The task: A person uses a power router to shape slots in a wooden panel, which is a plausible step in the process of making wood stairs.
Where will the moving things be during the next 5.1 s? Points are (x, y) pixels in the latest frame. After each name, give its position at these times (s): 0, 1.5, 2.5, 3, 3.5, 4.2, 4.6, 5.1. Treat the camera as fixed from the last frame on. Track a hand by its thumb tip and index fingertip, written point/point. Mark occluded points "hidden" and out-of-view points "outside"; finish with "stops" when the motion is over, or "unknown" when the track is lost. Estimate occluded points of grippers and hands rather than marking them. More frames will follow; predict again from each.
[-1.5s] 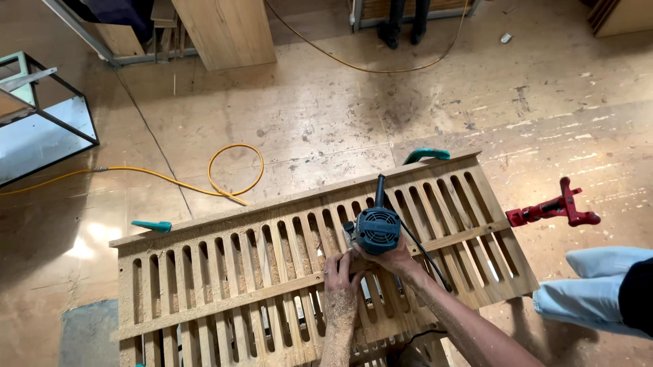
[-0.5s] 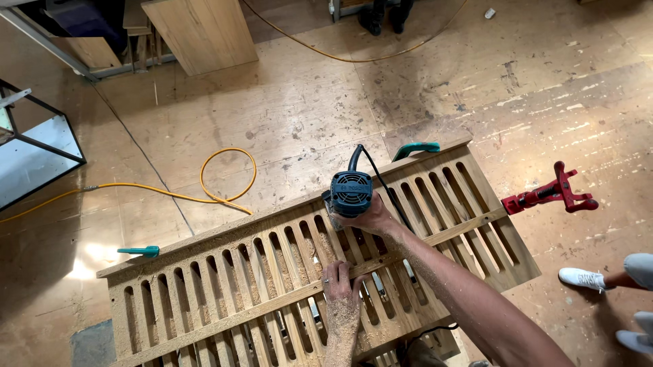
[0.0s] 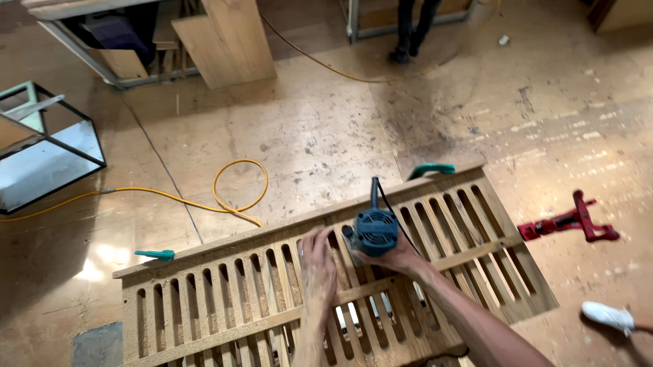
blue power trim router: (373, 233) (375, 227) (367, 220) (382, 246) (389, 258) (363, 221) (362, 218) (367, 223)
left hand: (325, 248)/(333, 233) (345, 251)/(341, 229) (360, 256)/(347, 235) (360, 273)/(353, 251) (380, 291)/(351, 255) (341, 254)/(338, 227) (355, 252)/(343, 230) (357, 259)/(347, 236)
right hand: (381, 219)/(354, 227) (352, 249)/(349, 220) (349, 239)/(363, 210) (392, 229)/(372, 231) (388, 243)/(371, 240) (359, 216)/(358, 206) (355, 221)/(360, 205) (350, 242)/(360, 218)

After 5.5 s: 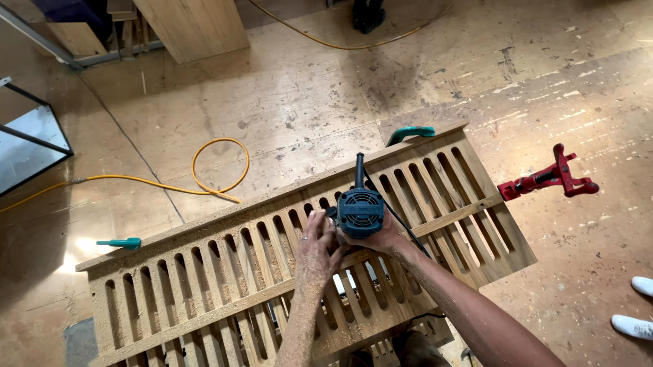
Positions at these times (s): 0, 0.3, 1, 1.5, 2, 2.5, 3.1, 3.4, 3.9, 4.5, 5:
blue power trim router: (358, 215) (344, 192) (335, 172) (339, 162) (367, 139) (355, 158) (352, 165) (356, 171) (372, 203) (378, 199) (371, 187)
left hand: (345, 247)/(335, 226) (342, 232)/(330, 213) (343, 227)/(332, 203) (341, 221)/(324, 202) (316, 204)/(302, 184) (358, 216)/(344, 199) (357, 222)/(343, 203) (361, 229)/(344, 207) (361, 241)/(344, 213) (361, 234)/(343, 208) (355, 221)/(338, 199)
right hand: (328, 212)/(341, 185) (325, 216)/(341, 189) (321, 187)/(326, 167) (320, 172)/(330, 157) (344, 143)/(352, 135) (338, 169)/(348, 157) (339, 176)/(345, 163) (341, 189)/(349, 169) (349, 221)/(383, 181) (359, 207)/(354, 185) (350, 195)/(352, 174)

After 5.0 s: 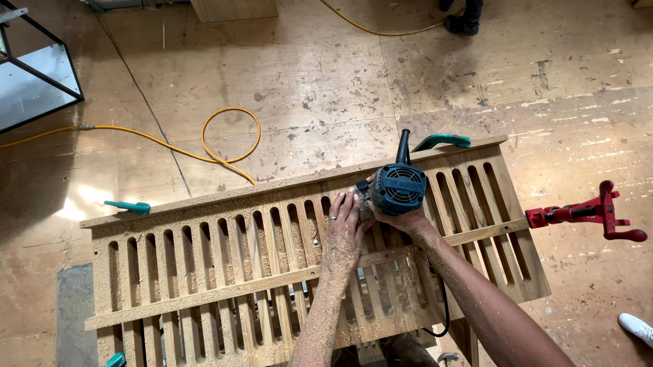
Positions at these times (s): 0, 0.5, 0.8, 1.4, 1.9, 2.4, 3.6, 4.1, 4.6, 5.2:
blue power trim router: (396, 192) (390, 183) (394, 200) (394, 181) (392, 180) (391, 179) (396, 197) (392, 191) (393, 192) (396, 206)
left hand: (372, 223)/(358, 198) (370, 216)/(355, 191) (375, 233)/(358, 206) (371, 215)/(356, 189) (373, 214)/(358, 190) (372, 215)/(361, 191) (406, 266)/(406, 255) (396, 272)/(400, 246) (393, 265)/(388, 251) (389, 265)/(370, 229)
right hand: (376, 198)/(378, 175) (373, 188)/(381, 166) (379, 209)/(388, 180) (360, 192)/(394, 166) (361, 194)/(383, 170) (365, 195)/(386, 168) (371, 214)/(378, 197) (370, 209)/(378, 190) (370, 209)/(378, 189) (372, 221)/(391, 192)

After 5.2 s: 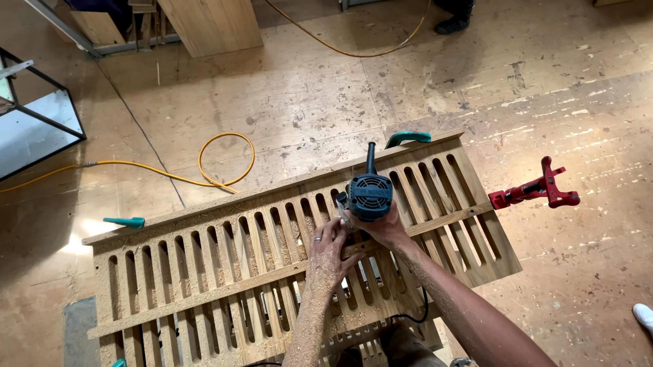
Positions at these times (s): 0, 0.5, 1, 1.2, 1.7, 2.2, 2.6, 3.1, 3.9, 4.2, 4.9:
blue power trim router: (367, 200) (373, 208) (368, 196) (371, 204) (375, 210) (378, 212) (375, 204) (378, 213) (378, 216) (373, 203) (374, 210)
left hand: (365, 255)/(347, 224) (362, 255)/(351, 234) (366, 256)/(346, 221) (366, 255)/(350, 230) (363, 254)/(353, 236) (363, 254)/(346, 224) (366, 256)/(345, 216) (365, 255)/(349, 225) (368, 255)/(345, 225) (366, 255)/(341, 214) (327, 195)/(357, 181)
right hand: (346, 215)/(362, 188) (348, 223)/(365, 200) (343, 209)/(362, 184) (345, 218)/(370, 192) (349, 221)/(376, 195) (349, 225)/(376, 200) (349, 218)/(368, 196) (350, 226)/(365, 207) (337, 227)/(364, 202) (335, 213)/(368, 190) (349, 225)/(368, 202)

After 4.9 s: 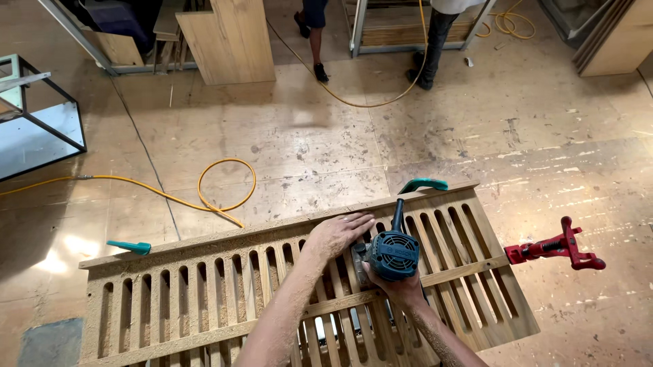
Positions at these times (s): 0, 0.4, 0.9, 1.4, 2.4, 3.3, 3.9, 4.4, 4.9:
blue power trim router: (391, 256) (388, 260) (389, 257) (382, 236) (379, 227) (364, 227) (361, 226) (375, 241) (380, 256)
left hand: (340, 235)/(371, 223) (319, 256)/(336, 237) (311, 251)/(308, 250) (339, 251)/(350, 232) (354, 259)/(348, 230) (359, 260)/(353, 237) (344, 259)/(344, 234) (383, 310)/(357, 251) (378, 307)/(359, 267)
right hand: (364, 270)/(383, 247) (354, 267)/(380, 244) (349, 263)/(371, 241) (347, 245)/(377, 224) (347, 235)/(382, 212) (353, 241)/(367, 220) (359, 251)/(368, 233) (360, 259)/(367, 238) (367, 272)/(371, 253)

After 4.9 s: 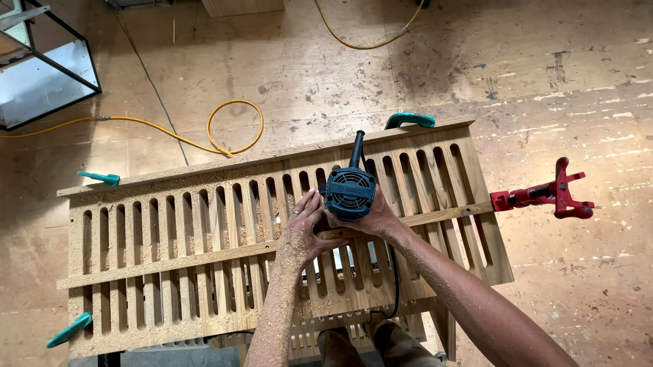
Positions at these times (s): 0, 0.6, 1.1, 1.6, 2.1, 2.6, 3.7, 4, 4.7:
blue power trim router: (348, 195) (349, 193) (353, 195) (351, 196) (341, 170) (352, 196) (342, 157) (339, 157) (343, 183)
left hand: (345, 245)/(329, 205) (346, 242)/(328, 201) (348, 240)/(329, 210) (348, 238)/(327, 206) (331, 207)/(323, 182) (321, 177)/(337, 155) (326, 195)/(321, 177) (325, 195)/(324, 180) (332, 218)/(331, 201)
right hand: (326, 210)/(334, 190) (326, 208)/(337, 185) (323, 211)/(345, 176) (320, 215)/(338, 180) (317, 185)/(332, 163) (320, 210)/(335, 184) (316, 170)/(329, 159) (317, 169)/(329, 148) (320, 201)/(340, 175)

